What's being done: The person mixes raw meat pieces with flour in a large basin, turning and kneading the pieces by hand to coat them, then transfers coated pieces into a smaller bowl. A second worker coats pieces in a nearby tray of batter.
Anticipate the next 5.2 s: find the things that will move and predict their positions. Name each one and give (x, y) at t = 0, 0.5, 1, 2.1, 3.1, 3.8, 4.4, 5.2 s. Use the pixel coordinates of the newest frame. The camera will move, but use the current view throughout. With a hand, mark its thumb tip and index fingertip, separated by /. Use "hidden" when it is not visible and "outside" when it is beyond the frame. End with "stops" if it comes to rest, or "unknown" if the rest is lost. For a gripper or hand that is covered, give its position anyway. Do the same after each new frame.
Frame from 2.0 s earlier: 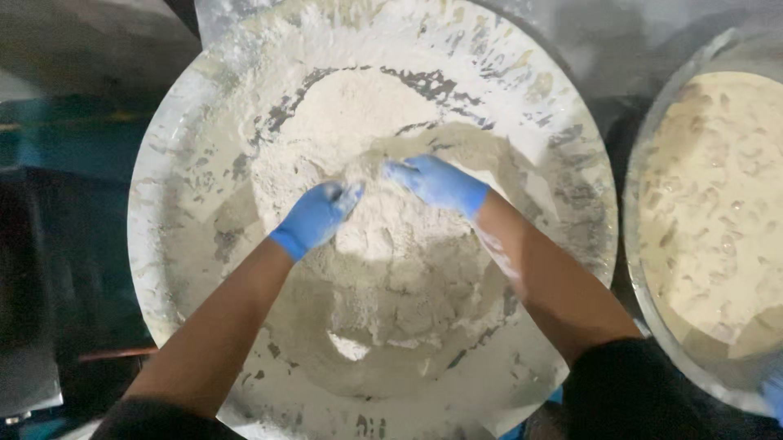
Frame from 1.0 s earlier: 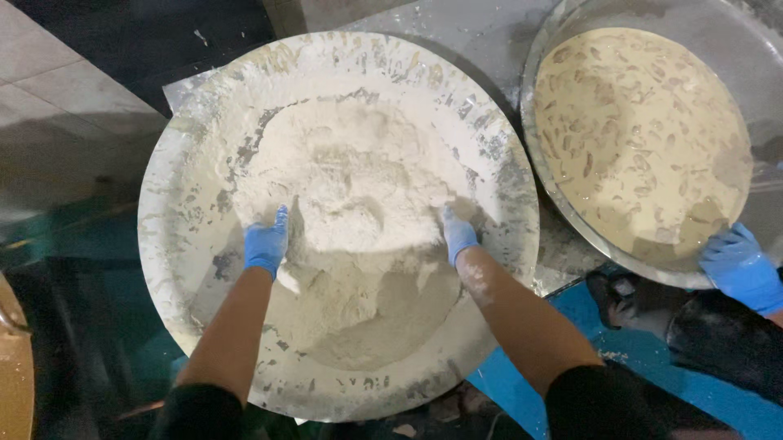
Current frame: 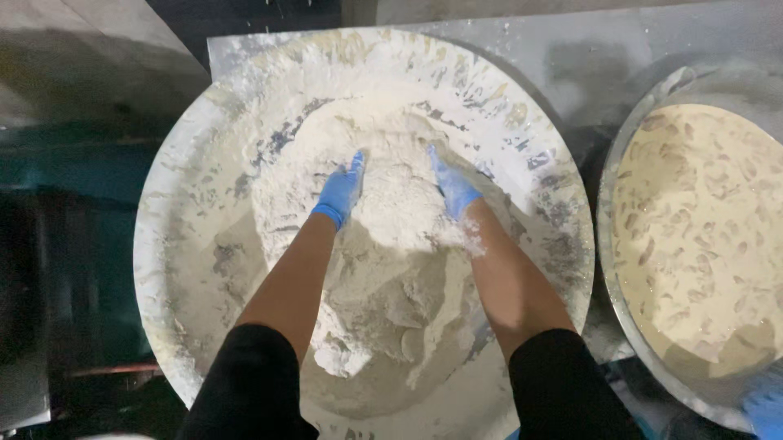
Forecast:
left hand: (365, 157)/(354, 157) (348, 120)/(327, 115) (290, 225)/(284, 225) (338, 250)/(360, 265) (315, 145)/(299, 140) (316, 262)/(312, 274) (344, 286)/(344, 274) (321, 187)/(332, 198)
right hand: (424, 146)/(409, 151) (385, 103)/(386, 107) (462, 204)/(457, 201) (438, 253)/(396, 263) (418, 122)/(420, 129) (464, 249)/(457, 274) (445, 274)/(441, 269) (432, 161)/(409, 170)

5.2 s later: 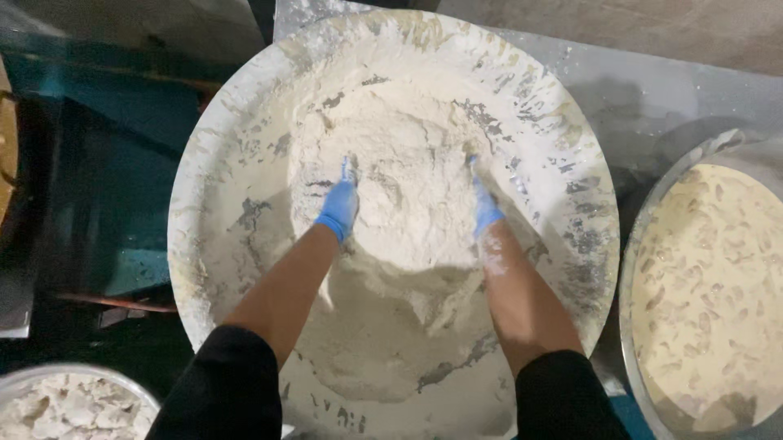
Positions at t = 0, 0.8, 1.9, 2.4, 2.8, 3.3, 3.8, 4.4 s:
heap of flour and meat pieces: (391, 214) (399, 215) (399, 228) (401, 230) (393, 225) (397, 208) (396, 214) (402, 230)
left hand: (355, 163)/(360, 176) (376, 154)/(381, 132) (318, 232)/(310, 225) (343, 204)/(349, 223) (370, 273)/(382, 289) (342, 173)/(329, 190) (362, 210)/(341, 227) (361, 194)/(376, 168)
right hand: (471, 162)/(443, 166) (427, 143)/(404, 141) (464, 274)/(459, 265) (471, 249)/(462, 239) (398, 295)/(384, 290) (480, 177)/(460, 184) (472, 203)/(468, 202) (420, 173)/(400, 176)

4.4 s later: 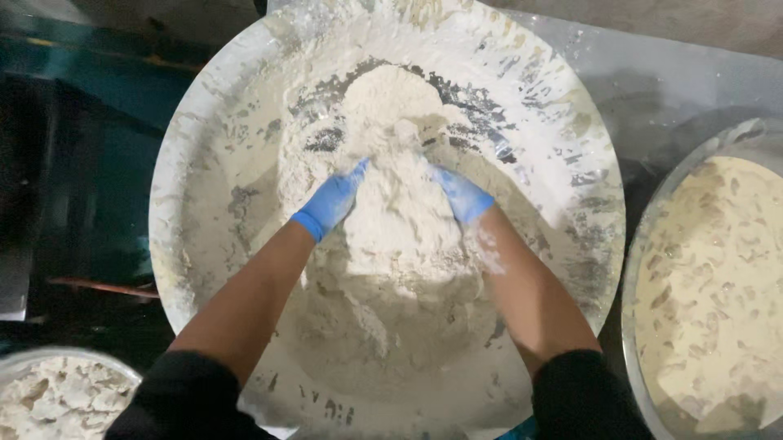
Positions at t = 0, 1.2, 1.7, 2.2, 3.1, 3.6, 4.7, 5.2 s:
heap of flour and meat pieces: (398, 220) (387, 235) stops
handful of flour-coated meat pieces: hidden hidden hidden (365, 256) (380, 248) (353, 237) outside outside
left hand: (358, 182)/(373, 155) (369, 295)/(357, 263) (358, 307)/(350, 291) (374, 268)/(362, 247) (378, 258)/(365, 249) (363, 237)/(353, 236) outside/(64, 429) (63, 419)/(60, 409)
right hand: (419, 161)/(399, 164) (389, 275)/(397, 250) (433, 307)/(434, 274) (431, 308)/(447, 284) (410, 246)/(411, 238) (429, 238)/(433, 231) (122, 411)/(120, 398) (177, 367)/(163, 351)

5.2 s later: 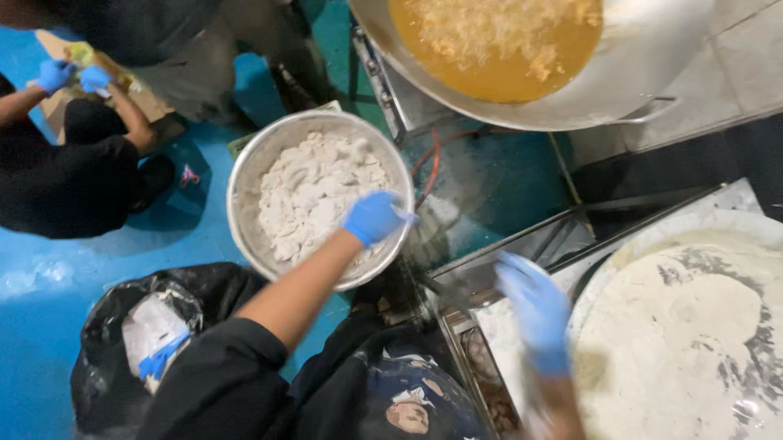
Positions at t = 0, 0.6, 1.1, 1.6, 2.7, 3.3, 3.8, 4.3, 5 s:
handful of flour-coated meat pieces: hidden hidden hidden (604, 359) (612, 391) (640, 415) (669, 418) (462, 272) hidden
left hand: (415, 221)/(400, 208) (606, 355)/(605, 347) (586, 340)/(594, 326) (607, 368)/(592, 353) (612, 390)/(601, 378) (631, 403)/(612, 394) (678, 431)/(664, 413) (448, 274)/(437, 270) (528, 298)/(524, 292)
right hand: (511, 285)/(511, 268) (607, 408)/(630, 395) (617, 409)/(627, 403) outside/(639, 437) (622, 432)/(620, 423) outside (671, 430)/(688, 432) (482, 291)/(478, 281) (636, 344)/(631, 334)

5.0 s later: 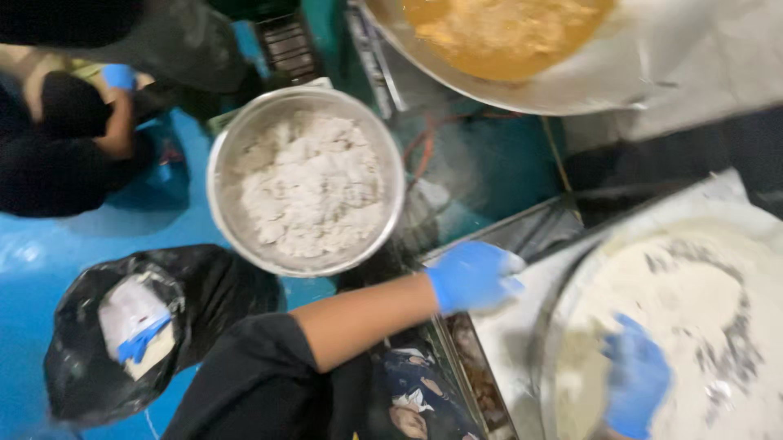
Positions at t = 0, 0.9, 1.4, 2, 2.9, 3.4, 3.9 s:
handful of flour-coated meat pieces: hidden hidden (563, 302) (550, 295) (564, 323) (635, 398) (656, 406)
left hand: (518, 289)/(514, 282) (557, 337)/(571, 329) (568, 316)/(566, 306) (553, 317)/(547, 297) (573, 324)/(558, 306) (614, 363)/(606, 356) (638, 399)/(628, 389)
right hand: (624, 337)/(620, 325) (560, 413)/(586, 414) (538, 412)/(545, 408) (526, 408)/(533, 405) (594, 423)/(595, 412) (646, 426)/(651, 423) (650, 421)/(659, 413)

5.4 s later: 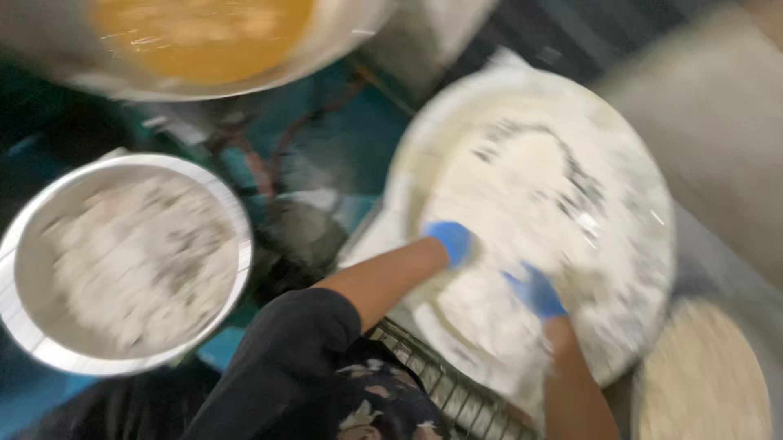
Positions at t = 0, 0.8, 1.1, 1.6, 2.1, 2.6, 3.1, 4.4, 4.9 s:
handful of flour-coated meat pieces: hidden (401, 246) (392, 242) (407, 220) (396, 221) (406, 223) (408, 238) (436, 243) (436, 228)
left hand: (465, 247)/(459, 241) (413, 248)/(406, 227) (393, 245)/(391, 234) (418, 218)/(418, 205) (411, 212)/(400, 205) (426, 213)/(407, 203) (425, 240)/(411, 228) (446, 253)/(432, 244) (445, 235)/(435, 231)
right hand: (500, 271)/(511, 254) (456, 309)/(467, 280) (471, 313)/(480, 286) (462, 295)/(478, 274) (472, 291)/(482, 284) (500, 303)/(501, 303) (552, 266)/(544, 267) (532, 280)/(534, 284) (550, 262)/(551, 266)

